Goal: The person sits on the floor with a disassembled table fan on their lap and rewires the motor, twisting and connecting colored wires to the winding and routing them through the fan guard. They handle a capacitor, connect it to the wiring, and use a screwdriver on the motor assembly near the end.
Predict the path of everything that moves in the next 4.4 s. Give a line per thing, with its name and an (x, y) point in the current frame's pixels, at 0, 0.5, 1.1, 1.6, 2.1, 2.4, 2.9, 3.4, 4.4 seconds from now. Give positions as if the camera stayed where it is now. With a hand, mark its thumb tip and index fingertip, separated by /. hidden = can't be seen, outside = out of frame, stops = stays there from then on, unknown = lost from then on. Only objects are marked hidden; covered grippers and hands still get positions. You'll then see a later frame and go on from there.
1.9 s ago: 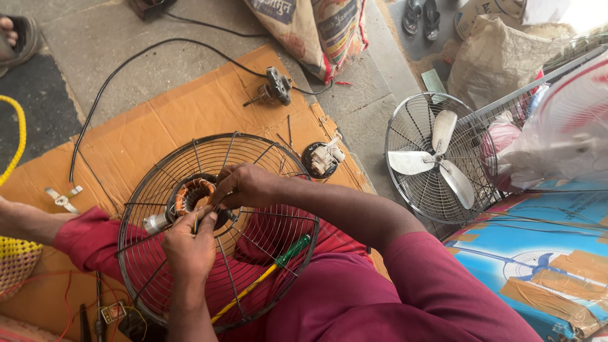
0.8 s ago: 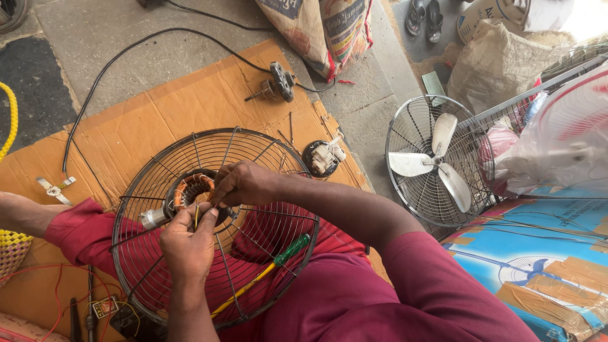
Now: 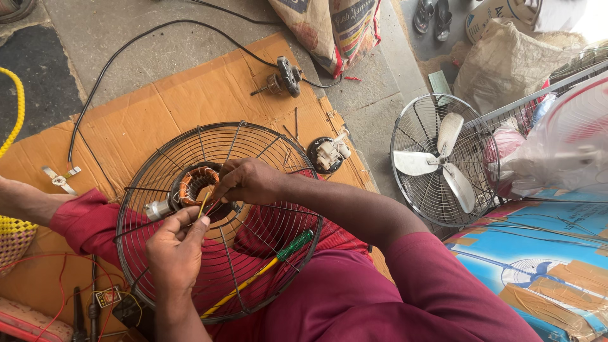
black wire fan guard with motor stator: (219, 222) (218, 218) (223, 215) (224, 225) (229, 234) (230, 235) (229, 236) (229, 235) (241, 233)
yellow lead wire with white sleeve: (202, 206) (202, 208) (203, 213) (197, 234) (201, 240) (257, 238) stops
left hand: (204, 220)/(197, 208) (210, 216)/(204, 206) (211, 220)/(205, 210) (201, 228)/(198, 216) (198, 233)/(190, 224) (138, 248)/(127, 246) (134, 261)/(130, 268) (149, 261)/(155, 272) (208, 291)/(219, 305)
right hand: (213, 204)/(200, 199) (238, 173)/(228, 157) (267, 175)/(265, 167) (287, 171)/(284, 162) (311, 179)/(318, 160) (308, 187)/(317, 165) (316, 214)/(320, 194) (311, 233)/(322, 205) (308, 168)/(316, 155)

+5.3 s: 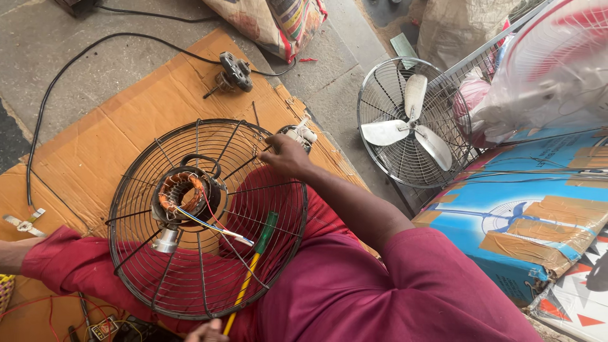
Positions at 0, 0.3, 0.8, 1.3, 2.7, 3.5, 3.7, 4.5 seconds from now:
black wire fan guard with motor stator: (208, 219) (208, 221) (213, 223) (209, 221) (206, 205) (203, 208) (202, 207) (188, 214)
yellow lead wire with white sleeve: (209, 226) (209, 226) (209, 226) (209, 226) (209, 226) (204, 215) (209, 214) (229, 199)
left hand: (213, 295)/(211, 304) (172, 280)/(171, 280) (190, 272)/(182, 276) (186, 274)/(175, 276) (186, 233)/(177, 227) (219, 216)/(212, 213) (225, 216)/(220, 210) (242, 210)/(241, 203)
right hand: (247, 153)/(259, 136) (239, 150)/(256, 130) (246, 151)/(260, 134) (246, 154)/(258, 135) (249, 148)/(255, 132) (247, 153)/(253, 135) (249, 149)/(254, 137) (243, 194)/(239, 191)

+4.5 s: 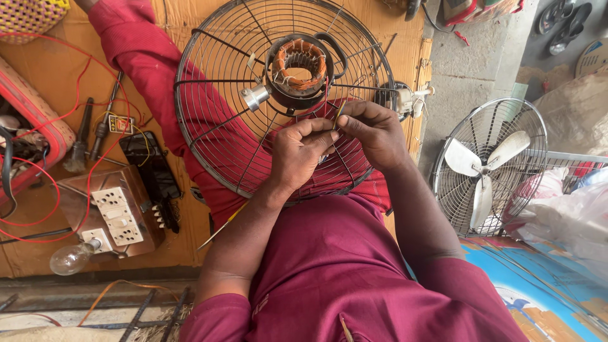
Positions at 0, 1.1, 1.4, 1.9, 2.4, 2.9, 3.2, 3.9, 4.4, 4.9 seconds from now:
black wire fan guard with motor stator: (285, 96) (264, 102) (265, 102) (267, 103) (269, 102) (271, 101) (272, 102) (271, 99) (270, 93) (275, 94)
yellow lead wire with white sleeve: (337, 116) (267, 123) (269, 125) (273, 118) (287, 120) (292, 122) (287, 120) (299, 112) (309, 111) (330, 116)
left hand: (334, 134)/(336, 126) (282, 135)/(278, 131) (280, 134)/(280, 130) (283, 128)/(280, 127) (295, 132)/(292, 129) (299, 134)/(296, 130) (295, 131)/(294, 115) (301, 124)/(301, 116) (309, 132)/(312, 120) (296, 122)/(297, 110)
right hand: (345, 120)/(341, 114) (306, 97)/(307, 79) (292, 101)/(293, 83) (309, 95)/(312, 91) (312, 114)/(309, 109) (312, 110)/(312, 107) (318, 107)/(322, 100) (309, 133)/(309, 124) (308, 127)/(311, 115) (335, 110)/(338, 94)

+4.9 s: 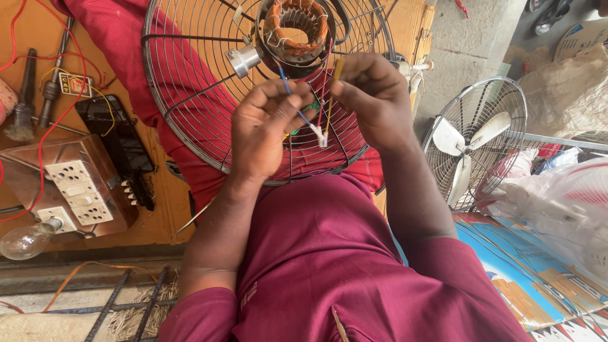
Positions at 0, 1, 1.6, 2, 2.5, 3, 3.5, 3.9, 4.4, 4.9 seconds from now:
black wire fan guard with motor stator: (270, 65) (267, 61) (267, 63) (267, 60) (267, 62) (269, 62) (268, 62) (281, 64) (287, 66) (291, 65)
yellow lead wire with white sleeve: (333, 95) (300, 76) (288, 76) (305, 82) (299, 81) (298, 77) (344, 117) (357, 138) (349, 119) (328, 94)
left hand: (293, 99)/(294, 86) (288, 83)/(286, 70) (283, 86)/(279, 71) (284, 90)/(282, 79) (276, 80)/(275, 69) (272, 81)/(272, 72) (308, 69)/(294, 55) (324, 59)/(311, 55) (314, 52)/(314, 50) (296, 47)/(299, 49)
right hand: (338, 87)/(342, 69) (325, 57)/(332, 39) (300, 102)/(299, 89) (305, 101)/(308, 92) (322, 84)/(318, 75) (297, 89)/(303, 52) (360, 120)/(357, 112) (370, 143)/(368, 135) (391, 129)/(390, 122) (340, 69)/(340, 57)

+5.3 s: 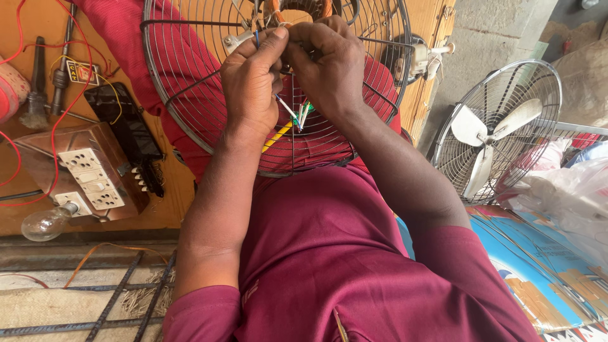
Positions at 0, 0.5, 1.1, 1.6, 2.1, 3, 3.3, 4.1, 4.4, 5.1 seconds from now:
black wire fan guard with motor stator: (276, 52) (270, 52) (258, 54) (258, 54) (252, 54) (255, 53) (256, 53) (253, 52) stops
yellow lead wire with white sleeve: (308, 93) (306, 97) (305, 91) (305, 87) (297, 85) (306, 70) (305, 74) (305, 71) (304, 71) (302, 75)
left hand: (276, 32)/(281, 35) (262, 36)/(275, 32) (285, 48)/(280, 27) (288, 43)/(288, 31) (292, 64)/(294, 52) (290, 45)/(289, 34) (291, 45)/(292, 36) (293, 45)/(292, 37) (292, 47)/(291, 40) (289, 46)/(288, 40)
right hand: (288, 44)/(290, 36) (298, 46)/(302, 41) (304, 51)/(306, 44) (301, 52)/(305, 45) (306, 97)/(305, 55) (318, 51)/(321, 26) (307, 62)/(307, 32) (306, 50)/(304, 34) (308, 47)/(306, 38) (301, 54)/(299, 39)

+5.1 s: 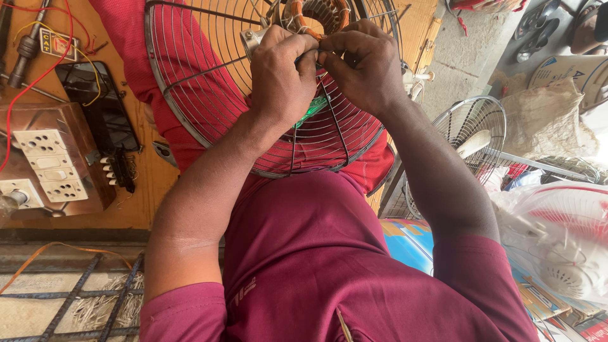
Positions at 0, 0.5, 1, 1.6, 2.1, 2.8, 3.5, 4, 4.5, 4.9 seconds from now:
black wire fan guard with motor stator: (274, 51) (274, 51) (272, 50) (267, 56) (266, 55) (265, 54) (259, 63) stops
yellow lead wire with white sleeve: (321, 78) (321, 80) (321, 78) (318, 82) (315, 85) (316, 83) (315, 86) stops
left hand: (315, 49)/(315, 43) (316, 48)/(317, 43) (316, 47)/(317, 42) (309, 51)/(310, 42) (312, 52)/(313, 41) (313, 50)/(314, 36) (304, 52)/(307, 45) (308, 48)/(311, 41) (307, 46)/(311, 39) (303, 54)/(306, 46)
right hand: (325, 58)/(325, 44) (327, 51)/(328, 42) (324, 46)/(333, 49) (344, 77)/(316, 49) (326, 64)/(321, 44) (316, 57)/(317, 46) (312, 56)/(318, 69) (323, 63)/(316, 48) (312, 56)/(309, 47) (302, 55)/(312, 61)

